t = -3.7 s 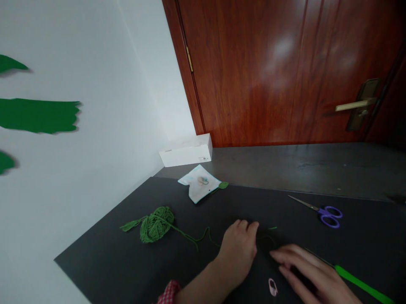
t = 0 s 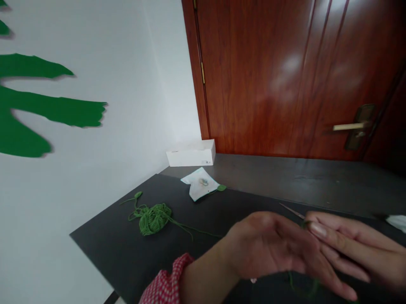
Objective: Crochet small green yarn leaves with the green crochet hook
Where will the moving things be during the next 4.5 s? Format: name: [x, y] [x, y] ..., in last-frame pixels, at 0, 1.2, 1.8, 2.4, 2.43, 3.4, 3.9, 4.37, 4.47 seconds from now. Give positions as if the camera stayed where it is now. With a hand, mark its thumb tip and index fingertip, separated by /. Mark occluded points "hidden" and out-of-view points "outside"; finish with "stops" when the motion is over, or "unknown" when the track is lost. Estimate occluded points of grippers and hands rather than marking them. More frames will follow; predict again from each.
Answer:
green crochet hook: [322, 275] [322, 275] [319, 271] [296, 222] [296, 222] [297, 233] [298, 221] [300, 222] [301, 223]
green yarn strand: [303, 253] [243, 207] [228, 200] [261, 235] [262, 237] [270, 251] [265, 235] [264, 230] [264, 229]
left hand: [259, 207]/[308, 241] [253, 209]/[241, 184] [236, 199]/[230, 181] [273, 248]/[268, 214] [275, 250]/[270, 216] [274, 260]/[285, 245] [272, 243]/[274, 220] [272, 237]/[268, 210] [270, 235]/[267, 209]
right hand: [309, 223]/[309, 252] [287, 237]/[283, 235] [331, 273]/[322, 275] [299, 215]/[293, 213] [300, 215]/[293, 213] [298, 231]/[288, 232] [290, 223]/[285, 224] [291, 222]/[284, 218] [292, 224]/[286, 220]

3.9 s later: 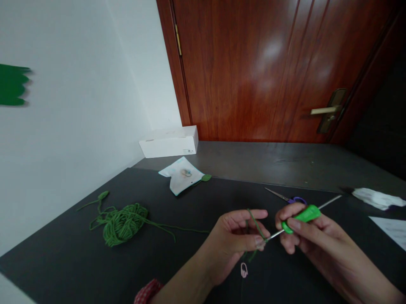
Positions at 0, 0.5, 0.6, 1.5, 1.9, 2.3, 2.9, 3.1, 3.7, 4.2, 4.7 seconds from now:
green crochet hook: [301, 219] [303, 219] [305, 221] [346, 228] [286, 237] [295, 241] [303, 240] [348, 225] [323, 235] [318, 232] [307, 226]
green yarn strand: [259, 236] [257, 229] [257, 228] [246, 231] [253, 222] [255, 223] [257, 226] [256, 226] [273, 260] [268, 248] [260, 233]
left hand: [269, 246]/[267, 216] [267, 238]/[260, 204] [266, 235]/[259, 204] [250, 212]/[257, 204] [257, 219]/[261, 201] [259, 219]/[257, 198] [266, 227]/[238, 188] [266, 227]/[239, 190] [292, 290]/[294, 244] [273, 252]/[273, 221] [269, 239]/[257, 204]
right hand: [289, 220]/[281, 220] [288, 217]/[280, 214] [291, 220]/[282, 215] [314, 222]/[298, 223] [254, 240]/[253, 242] [257, 234]/[256, 238] [260, 234]/[260, 241] [326, 201]/[296, 217] [313, 215]/[281, 237] [295, 214]/[289, 247] [290, 206]/[277, 227]

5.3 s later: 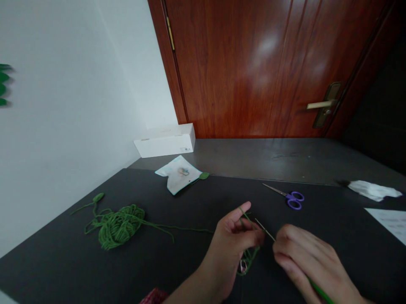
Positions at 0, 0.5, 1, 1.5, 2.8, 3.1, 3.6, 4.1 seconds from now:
green crochet hook: [308, 279] [294, 280] [311, 255] [328, 229] [307, 226] [312, 236] [294, 282] hidden
green yarn strand: [257, 234] [262, 248] [267, 247] [270, 249] [260, 230] [262, 232] [265, 241] [268, 251]
left hand: [270, 237]/[250, 203] [272, 252]/[263, 214] [276, 260]/[276, 226] [278, 262]/[282, 233] [269, 233]/[247, 194] [271, 237]/[245, 198] [279, 255]/[260, 210] [280, 272]/[272, 222]
right hand: [283, 259]/[278, 268] [268, 258]/[268, 260] unknown

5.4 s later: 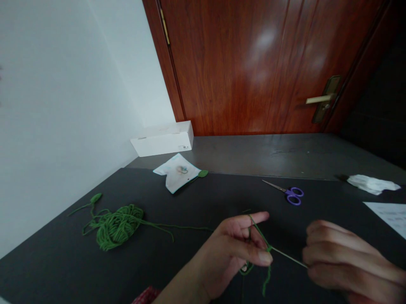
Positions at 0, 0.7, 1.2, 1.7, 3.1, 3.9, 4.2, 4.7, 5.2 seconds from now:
green crochet hook: [343, 286] [289, 266] [359, 239] [313, 275] [377, 250] [314, 224] [313, 224] [313, 226] [291, 268]
green yarn strand: [268, 248] [267, 243] [270, 250] [273, 246] [275, 250] [265, 235] [260, 230] [262, 233] [264, 236]
left hand: [275, 267]/[271, 215] [274, 255]/[264, 209] [273, 269]/[282, 232] [277, 264]/[277, 220] [276, 269]/[286, 231] [282, 259]/[266, 212] [269, 237]/[267, 207] [270, 232]/[254, 201] [273, 240]/[257, 209]
right hand: outside/[306, 288] [277, 272]/[274, 273] [328, 214]/[320, 252] [297, 292]/[282, 274] [341, 211]/[330, 250] [292, 202]/[293, 228] [291, 203]/[292, 229] [290, 204]/[290, 230] [278, 253]/[276, 265]

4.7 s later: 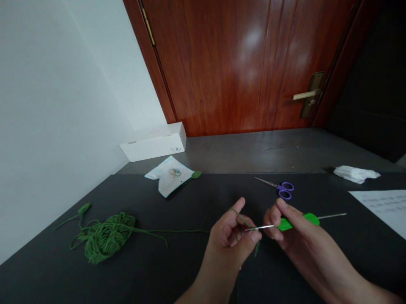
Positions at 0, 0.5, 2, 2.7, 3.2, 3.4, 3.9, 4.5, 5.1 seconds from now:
green crochet hook: [299, 221] [279, 266] [330, 223] [361, 259] [309, 266] [308, 271] [306, 213] [359, 246] [309, 254]
green yarn strand: [253, 232] [256, 235] [258, 243] stops
left hand: [260, 231]/[245, 200] [263, 238]/[248, 207] [263, 254]/[265, 219] [263, 251]/[265, 217] [269, 251]/[256, 210] [269, 257]/[266, 219] [266, 254]/[265, 217] [265, 258]/[269, 221] [272, 253]/[255, 208]
right hand: [278, 201]/[278, 228] [266, 252]/[267, 263] [301, 203]/[300, 238] [323, 241]/[313, 265] [272, 240]/[271, 256] [297, 284]/[278, 269] [289, 194]/[295, 226] [329, 227]/[318, 258] [271, 231]/[272, 252]

